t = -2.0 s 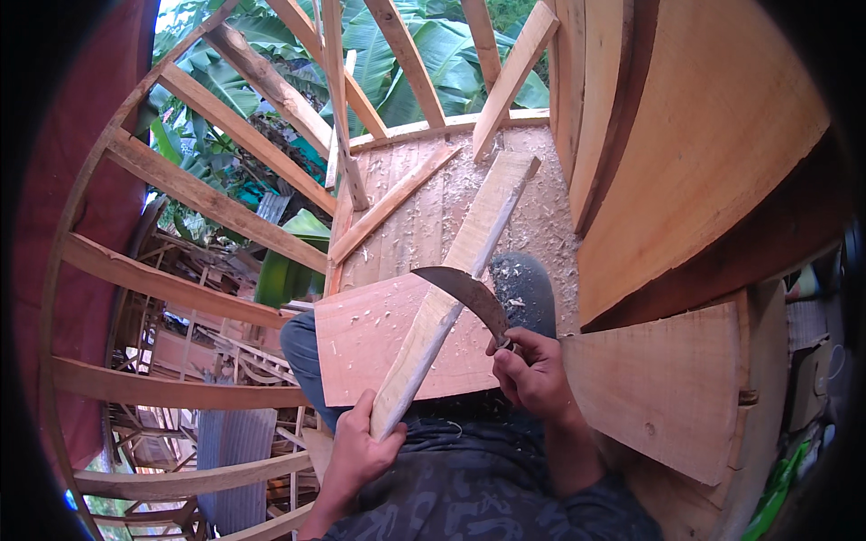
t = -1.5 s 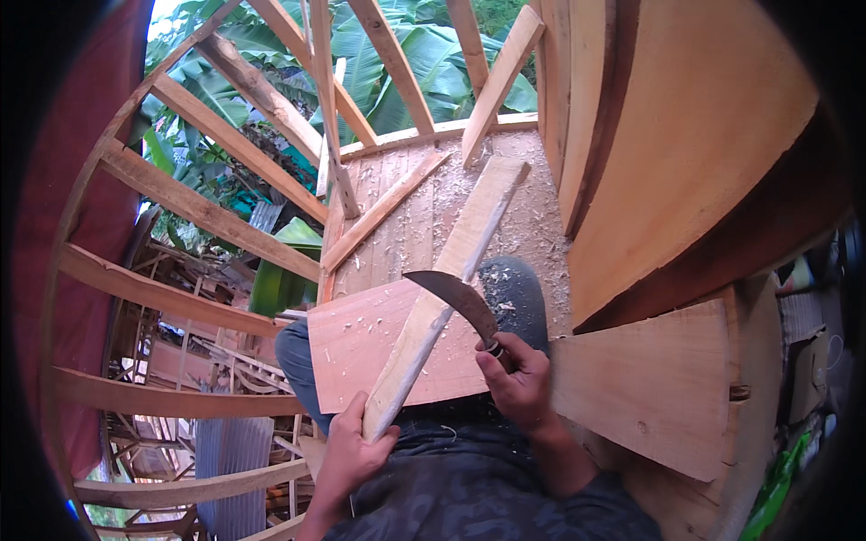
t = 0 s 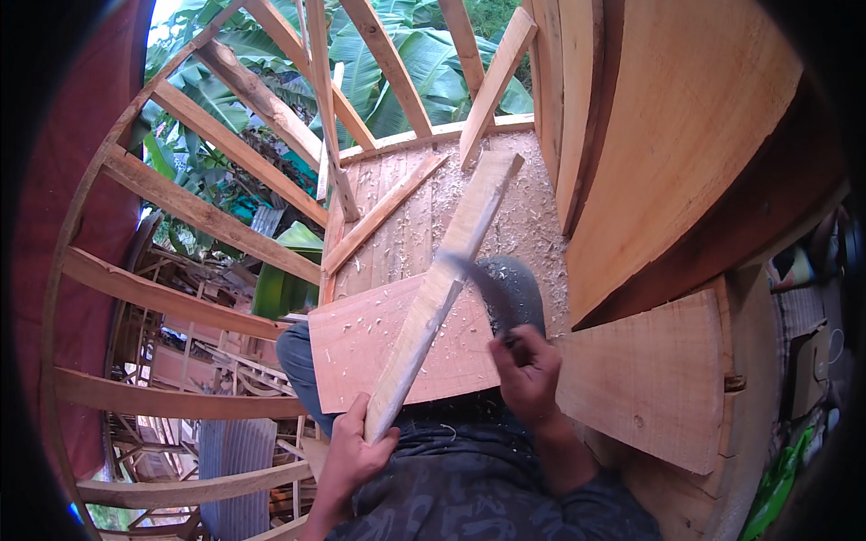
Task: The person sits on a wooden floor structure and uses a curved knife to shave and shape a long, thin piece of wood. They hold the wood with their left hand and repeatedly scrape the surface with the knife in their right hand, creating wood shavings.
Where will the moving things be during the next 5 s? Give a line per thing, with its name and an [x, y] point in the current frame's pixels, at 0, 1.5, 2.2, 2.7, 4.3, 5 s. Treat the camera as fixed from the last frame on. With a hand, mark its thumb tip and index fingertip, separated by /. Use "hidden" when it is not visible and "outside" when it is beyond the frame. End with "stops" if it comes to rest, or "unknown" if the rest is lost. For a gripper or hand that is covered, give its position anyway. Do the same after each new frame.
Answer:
curved knife: [491, 291] [561, 256] [545, 273] [524, 294] [459, 308] [452, 303]
right hand: [501, 332]/[506, 339] [538, 311]/[540, 325] [514, 324]/[513, 335] [506, 346]/[497, 354] [473, 359]/[473, 362] [466, 355]/[470, 367]

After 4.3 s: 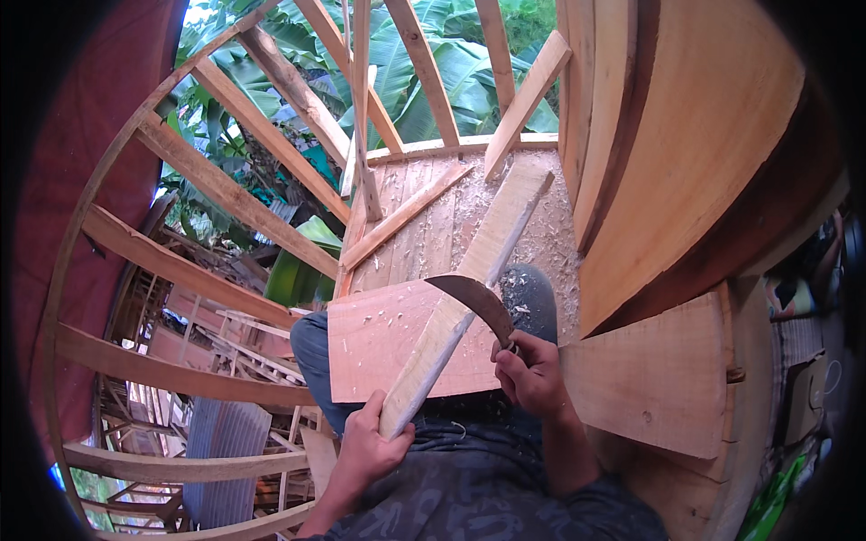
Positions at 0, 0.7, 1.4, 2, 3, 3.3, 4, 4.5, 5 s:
long pale wooden strip: [465, 295] [459, 294] [466, 292] [452, 291] [442, 292] [411, 279] [429, 292] [438, 295] [448, 284]
curved knife: [487, 304] [482, 299] [491, 297] [463, 321] [475, 299] [495, 292] [430, 346] [520, 272] [526, 306]
left hand: [410, 426]/[394, 408] [410, 427]/[394, 408] [413, 431]/[399, 411] [407, 427]/[387, 411] [400, 428]/[385, 410] [390, 426]/[374, 415] [394, 428]/[379, 415] [392, 431]/[377, 416] [399, 413]/[384, 401]
right hand: [497, 354]/[494, 358] [491, 349]/[493, 362] [490, 344]/[491, 353] [476, 353]/[476, 366] [473, 360]/[477, 366] [512, 335]/[511, 356] [458, 368]/[461, 379] [511, 326]/[509, 342] [481, 361]/[488, 366]

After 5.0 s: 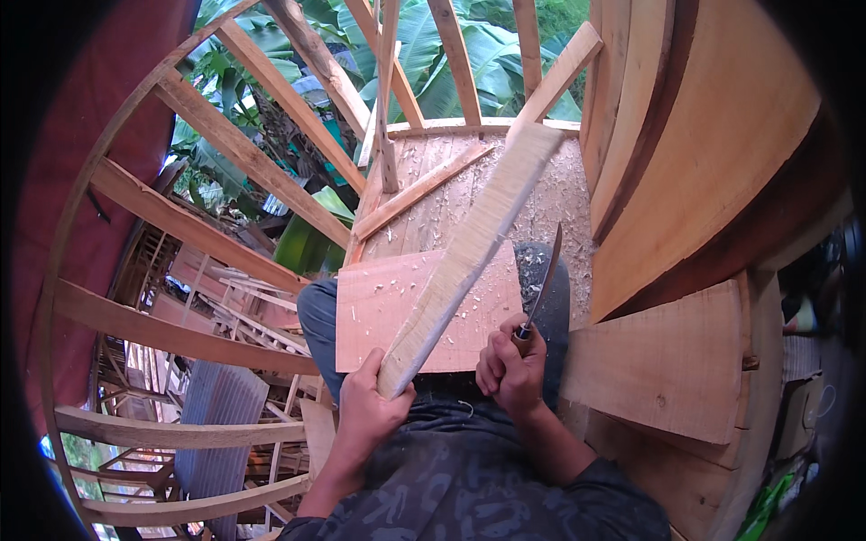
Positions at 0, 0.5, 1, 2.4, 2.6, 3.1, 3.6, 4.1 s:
long pale wooden strip: [467, 254] [469, 258] [461, 263] [433, 277] [423, 295] [405, 283] [380, 182] [364, 146]
curved knife: [547, 281] [506, 288] [511, 270] [501, 283] [479, 309] [464, 274] [425, 142] [374, 93]
left hand: [408, 384]/[393, 370] [391, 371]/[373, 353] [357, 362]/[335, 347] [325, 373]/[304, 352] [329, 394]/[305, 374] [337, 384]/[317, 371] [356, 304]/[337, 293] [369, 277]/[352, 277]
right hand: [497, 333]/[504, 339] [501, 338]/[495, 349] [509, 323]/[508, 339] [501, 319]/[515, 325] [482, 329]/[507, 338] [467, 296]/[493, 306] [437, 160]/[484, 172] [383, 98]/[455, 85]

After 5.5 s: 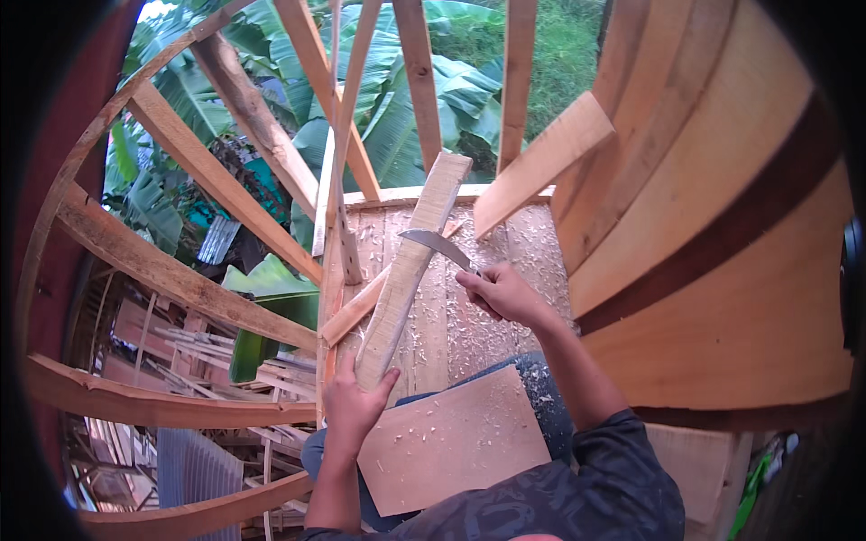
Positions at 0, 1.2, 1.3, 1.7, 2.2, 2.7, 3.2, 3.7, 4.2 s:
long pale wooden strip: [410, 265] [420, 424] [416, 426] [475, 401] [506, 404] [447, 414] [467, 415] [471, 402] [471, 410]
curved knife: [449, 250] [466, 428] [482, 391] [526, 385] [546, 387] [560, 352] [497, 398] [511, 420] [511, 436]
left hand: [391, 374]/[364, 359] [384, 527]/[359, 518] [390, 530]/[363, 518] [423, 520]/[399, 503] [435, 512]/[411, 501] [412, 510]/[384, 505] [427, 519]/[410, 502] [423, 520]/[406, 504] [414, 528]/[399, 514]
right hand: [460, 280]/[478, 301] [499, 458]/[487, 459] [510, 429]/[498, 428] [527, 431]/[517, 426] [538, 417]/[539, 401] [557, 389]/[554, 374] [515, 445]/[506, 424] [540, 452]/[529, 465] [543, 467]/[537, 474]

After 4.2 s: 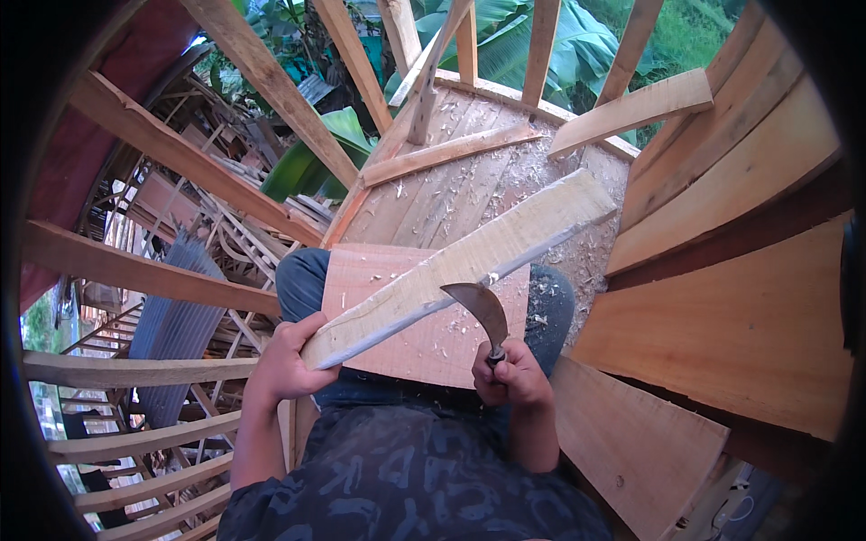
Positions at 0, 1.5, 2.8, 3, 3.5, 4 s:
long pale wooden strip: [460, 265] [452, 261] [425, 312] [406, 325] [413, 332] [413, 334]
curved knife: [487, 311] [468, 292] [417, 306] [433, 331] [427, 333] [437, 327]
left hand: [337, 365]/[331, 342] [354, 373]/[346, 346] [361, 391]/[345, 374] [348, 392]/[336, 390] [351, 398]/[337, 395] [351, 401]/[338, 397]
right hand: [503, 364]/[493, 377] [475, 341]/[479, 326] [432, 348]/[442, 337] [442, 358]/[459, 358] [435, 351]/[464, 364] [441, 342]/[474, 361]

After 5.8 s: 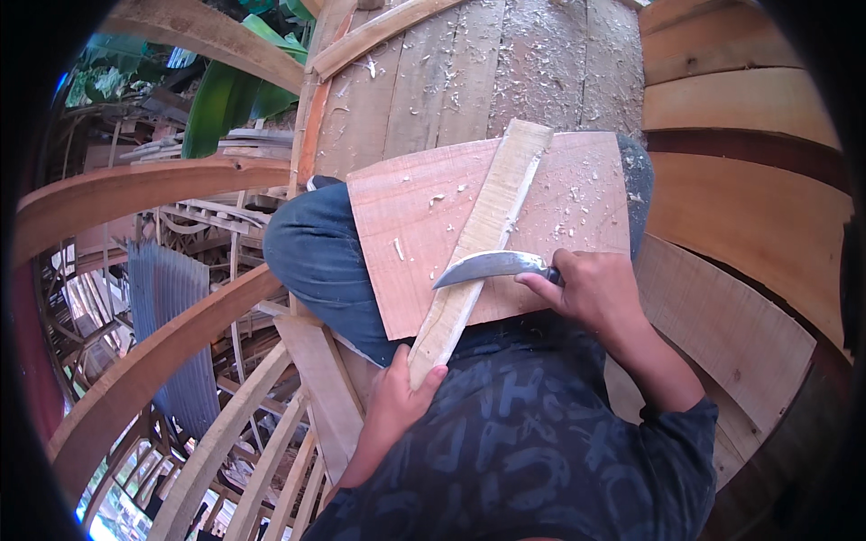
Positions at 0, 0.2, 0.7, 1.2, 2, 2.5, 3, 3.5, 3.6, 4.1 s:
long pale wooden strip: [480, 248] [479, 250] [472, 250] [465, 252] [438, 259] [461, 238] [473, 260] [511, 201] [525, 194] [541, 209]
curved knife: [505, 262] [561, 195] [526, 224] [557, 175] [511, 213] [559, 216] [607, 185] [626, 241] [634, 248] [658, 187]
left hand: [443, 366]/[417, 361] [444, 369]/[416, 364] [443, 365]/[418, 359] [439, 365]/[419, 360] [430, 356]/[422, 363] [459, 394]/[430, 374] [467, 431]/[428, 407] [495, 422]/[445, 386] [502, 422]/[450, 384] [502, 415]/[458, 381]
right hand: [542, 255]/[584, 258] [566, 227]/[602, 239] [556, 227]/[595, 235] [564, 214]/[599, 227] [539, 254]/[552, 256] [582, 236]/[593, 236] [628, 226]/[616, 234] [647, 276]/[634, 265] [656, 281]/[643, 266] [670, 223]/[662, 231]

